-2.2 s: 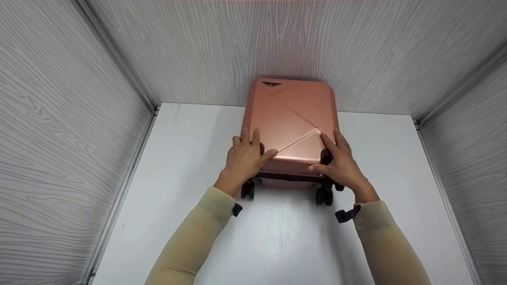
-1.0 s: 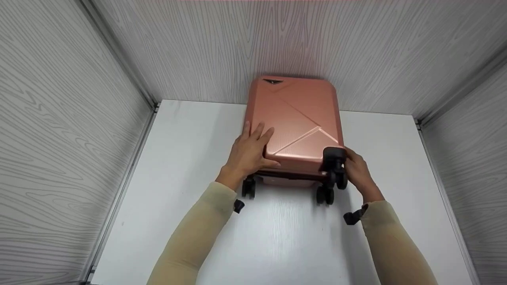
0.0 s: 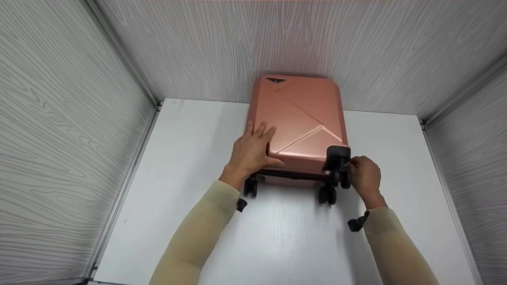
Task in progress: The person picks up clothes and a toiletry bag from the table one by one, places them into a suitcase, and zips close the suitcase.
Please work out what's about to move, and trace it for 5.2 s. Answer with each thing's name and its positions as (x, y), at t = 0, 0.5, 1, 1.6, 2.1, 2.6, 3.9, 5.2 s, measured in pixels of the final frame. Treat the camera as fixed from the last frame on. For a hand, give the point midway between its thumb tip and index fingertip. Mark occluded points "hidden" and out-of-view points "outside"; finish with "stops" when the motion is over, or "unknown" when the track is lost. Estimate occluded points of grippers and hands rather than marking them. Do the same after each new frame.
right hand: (345, 159) (345, 165) (345, 177) (335, 180) (334, 178) (328, 178) (310, 181) (303, 180)

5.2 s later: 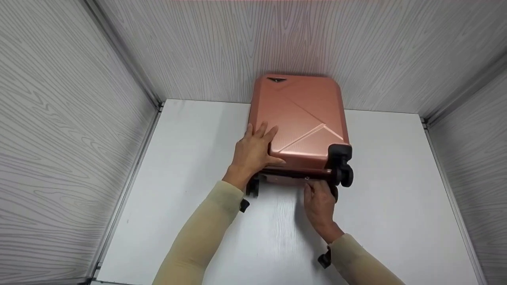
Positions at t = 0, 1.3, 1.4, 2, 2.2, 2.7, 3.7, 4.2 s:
small metal zipper pull: (307, 179) (281, 178) stops
right hand: (304, 179) (278, 179) (277, 180) (280, 179) (287, 170) (320, 132) (313, 142) (312, 143)

